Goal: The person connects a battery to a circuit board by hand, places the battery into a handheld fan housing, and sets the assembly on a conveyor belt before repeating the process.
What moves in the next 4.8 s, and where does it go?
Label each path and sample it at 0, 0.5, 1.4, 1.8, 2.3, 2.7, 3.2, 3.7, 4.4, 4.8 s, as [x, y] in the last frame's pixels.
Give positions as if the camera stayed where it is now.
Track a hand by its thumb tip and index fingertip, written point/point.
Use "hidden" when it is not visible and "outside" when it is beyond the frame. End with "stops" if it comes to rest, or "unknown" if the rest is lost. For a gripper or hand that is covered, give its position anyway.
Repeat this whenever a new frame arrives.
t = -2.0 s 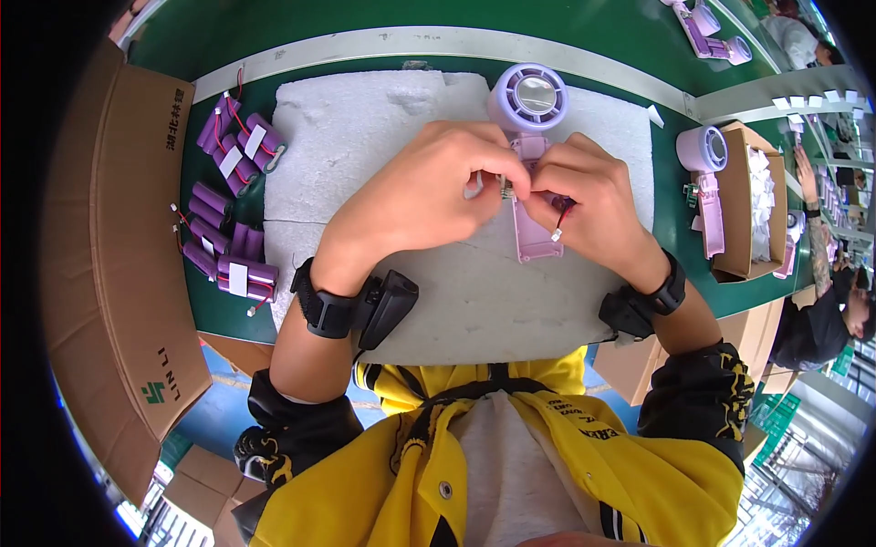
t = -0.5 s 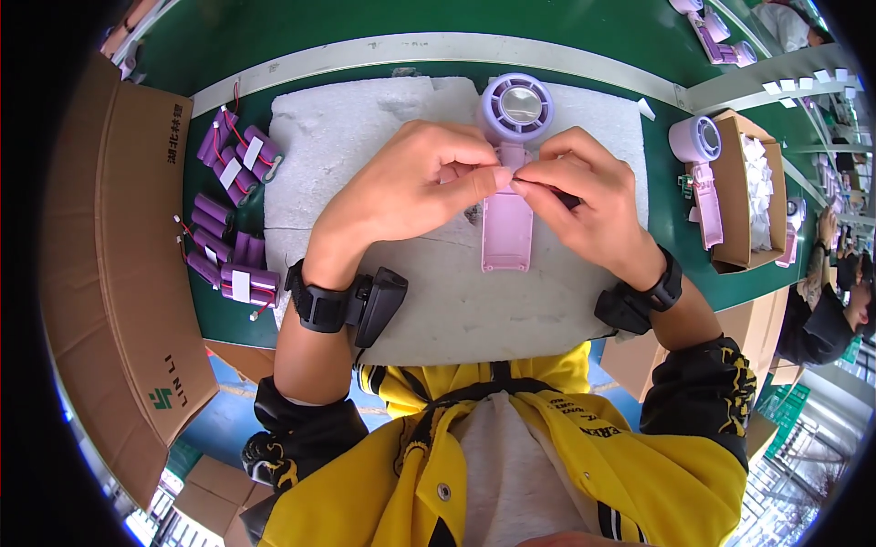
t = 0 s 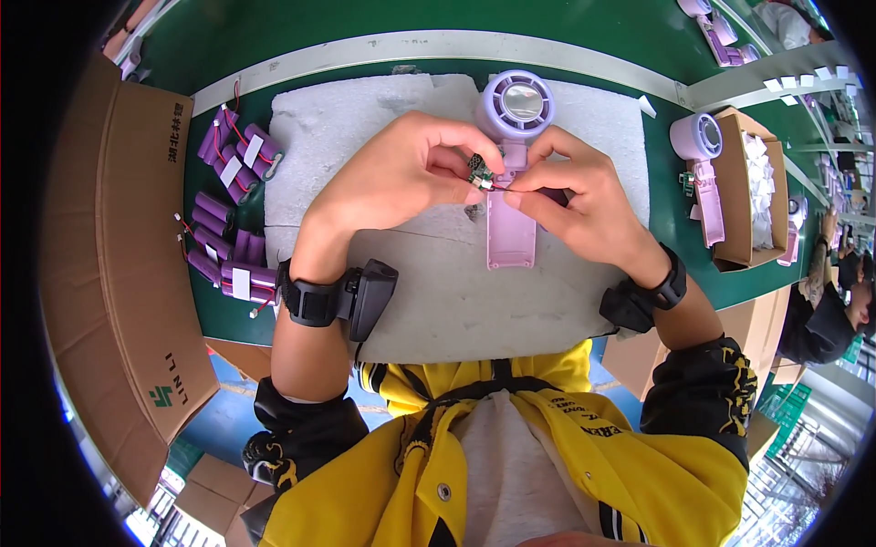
lilac handheld fan housing: [515, 159] [515, 159] [515, 154] [515, 155] [517, 155] [514, 153] [513, 154] [513, 153] [511, 152] [505, 144]
small green circuit board: [480, 172] [482, 170] [512, 165] [514, 165] [522, 164] [513, 157] [510, 162] [508, 164] [499, 162] [503, 159]
left hand: [478, 199]/[497, 176] [465, 196]/[488, 170] [478, 177]/[509, 146] [487, 180]/[503, 150] [486, 176]/[504, 154] [490, 180]/[506, 140] [486, 180]/[506, 147] [483, 179]/[499, 152] [482, 179]/[519, 157] [475, 172]/[516, 145]
right hand: [515, 199]/[514, 191] [514, 200]/[513, 193] [510, 180]/[523, 151] [514, 181]/[526, 142] [515, 176]/[524, 142] [513, 170]/[527, 142] [520, 169]/[528, 152] [521, 173]/[524, 153] [518, 162]/[528, 146] [519, 185]/[525, 150]

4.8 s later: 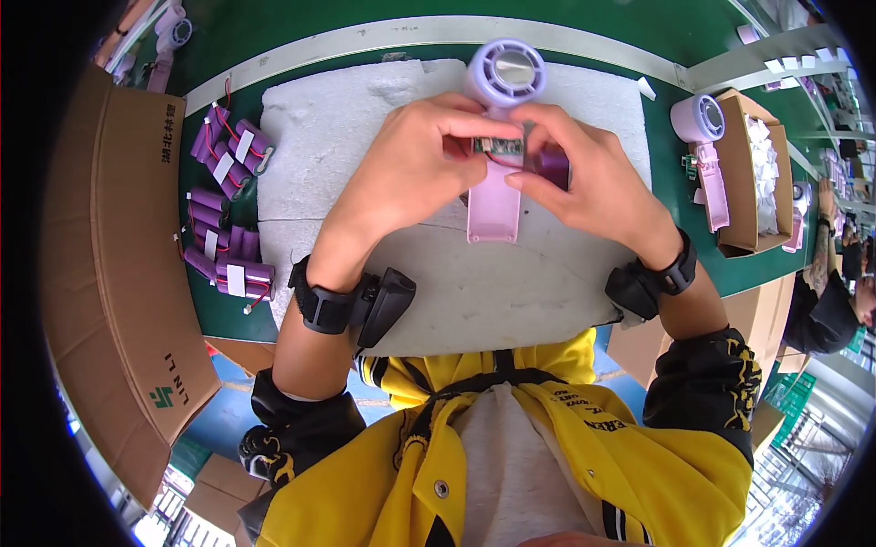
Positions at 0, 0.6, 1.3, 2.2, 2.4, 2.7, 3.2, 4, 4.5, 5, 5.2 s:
lilac handheld fan housing: [500, 130] [480, 110] [478, 112] [470, 117] [474, 116] [473, 114] [475, 115] stops
small green circuit board: [498, 145] [478, 124] [462, 129] [462, 129] [468, 126] [470, 124] [472, 125] [487, 131] stops
purple battery pack: [550, 167] [545, 155] [528, 158] [533, 160] [528, 162] [529, 179] [545, 194] [492, 192] [491, 186] [491, 181] [491, 176]
white adhesive backing strip: hidden [556, 150] [551, 148] [626, 26] [635, 23] stops
left hand: [470, 160]/[511, 131] [458, 145]/[493, 112] [448, 150]/[477, 118] [443, 147]/[469, 109] [453, 147]/[482, 109] [456, 142]/[483, 104] [463, 146]/[485, 107] [470, 143]/[487, 112] [468, 143]/[492, 113] [461, 139]/[491, 114] [458, 134]/[493, 106]
right hand: [516, 172]/[520, 135] [562, 175]/[568, 164] [554, 175]/[556, 165] [617, 63]/[631, 39] [520, 178]/[506, 135] [530, 195]/[524, 172] [575, 262]/[499, 149] [507, 239]/[491, 148] [507, 233]/[492, 170] [504, 218]/[511, 183] [503, 213]/[525, 190]

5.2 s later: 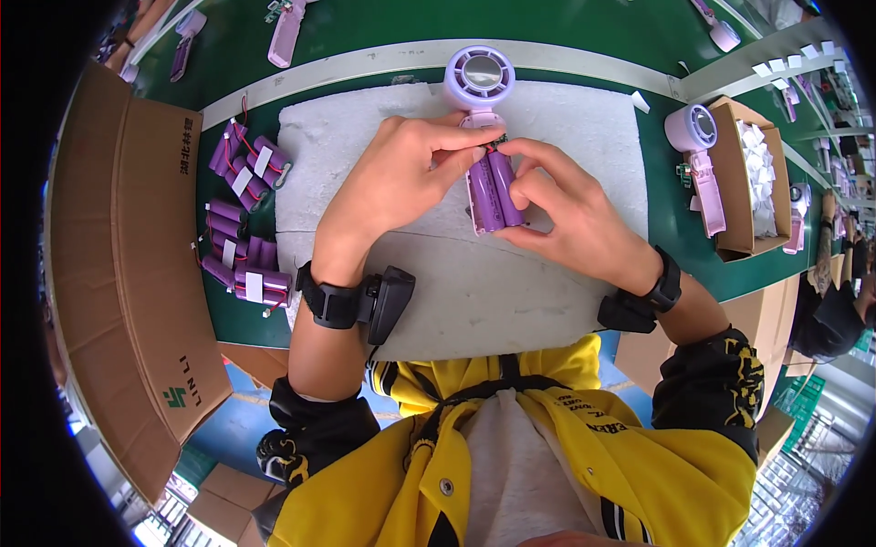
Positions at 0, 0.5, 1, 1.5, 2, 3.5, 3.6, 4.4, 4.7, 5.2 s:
lilac handheld fan housing: [485, 131] [488, 132] [487, 142] [526, 152] [556, 110] outside stops
small green circuit board: [494, 142] [496, 144] [489, 152] [521, 165] [537, 121] hidden hidden hidden hidden hidden
purple battery pack: [495, 190] [495, 190] [493, 193] [533, 208] [561, 159] [621, 2] stops
lilac handheld fan housing: [290, 19] [290, 19] [290, 19] [290, 19] [290, 19] [539, 180] [542, 179] [534, 155] [525, 157] [517, 150]
small green circuit board: [274, 10] [274, 10] [274, 10] [274, 10] [274, 10] hidden hidden [476, 174] stops
purple battery pack: [268, 161] [268, 161] [268, 161] [268, 161] [268, 161] [308, 146] [309, 146] [601, 121] [571, 179] [539, 193]
left hand: [464, 151]/[497, 124] [475, 160]/[495, 131] [491, 197]/[500, 137] [521, 204]/[532, 149] [523, 137]/[518, 113] [545, 138]/[553, 122] [549, 139]/[556, 124] [536, 179]/[530, 159] [509, 193]/[509, 171] [480, 193]/[490, 172]
right hand: [508, 226]/[527, 203] [502, 233]/[526, 200] [492, 210]/[511, 166] [523, 183]/[537, 176] [556, 191]/[555, 137] [316, 152]/[322, 102] [318, 154]/[329, 107] [584, 128]/[577, 106] [541, 174]/[554, 164] [518, 191]/[519, 175]

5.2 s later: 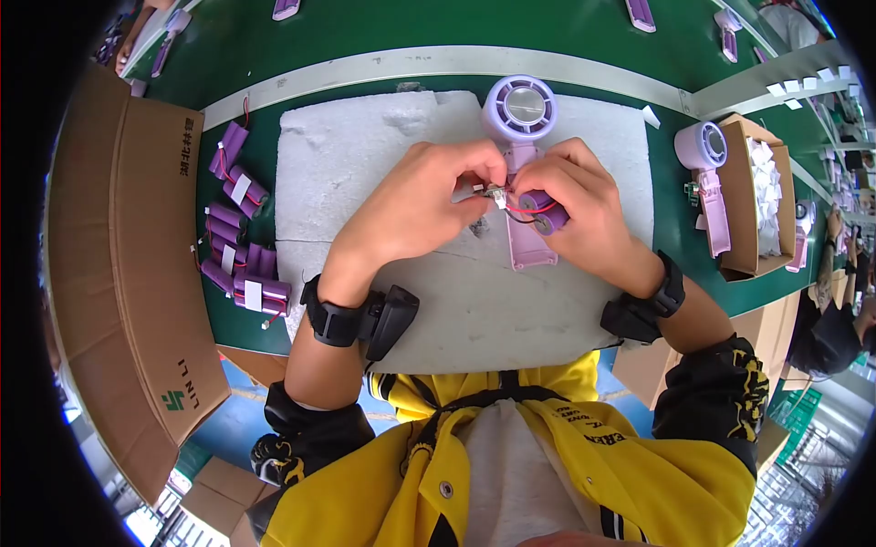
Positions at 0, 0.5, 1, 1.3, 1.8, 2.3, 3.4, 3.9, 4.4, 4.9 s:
purple battery pack: [545, 209] [545, 206] [545, 223] [564, 210] [572, 207] [561, 216] [564, 205] [556, 209] stops
left hand: [485, 205]/[496, 184] [488, 204]/[506, 180] [486, 207]/[504, 199] [486, 204]/[499, 186] [512, 193]/[495, 190] [498, 196]/[496, 189] [488, 200]/[500, 181] [473, 204]/[488, 180] stops
right hand: [523, 204]/[524, 189] [521, 203]/[523, 182] [518, 220]/[524, 198] [521, 216]/[539, 193] [531, 188]/[537, 183] [522, 203]/[533, 196] [525, 193]/[518, 180] [515, 204]/[512, 193] stops

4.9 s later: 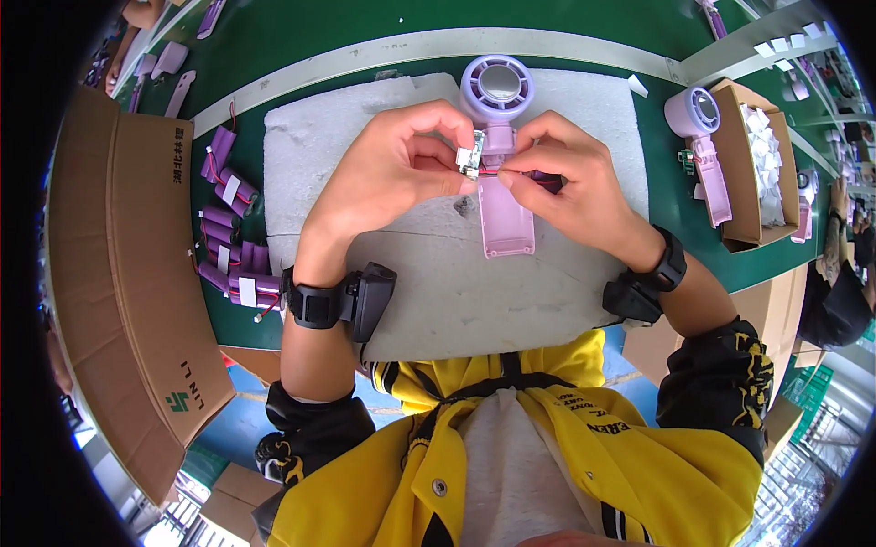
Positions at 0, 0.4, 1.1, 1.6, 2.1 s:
small green circuit board: [471, 156] [484, 153] [499, 153] [504, 153] [506, 156]
left hand: [468, 187]/[469, 154] [466, 178]/[487, 141] [467, 169]/[486, 142] [471, 172]/[486, 144] [472, 176]/[492, 149]
right hand: [508, 180]/[508, 170] [502, 187]/[500, 167] [499, 171]/[503, 133] [499, 169]/[502, 130] [517, 164]/[521, 143]

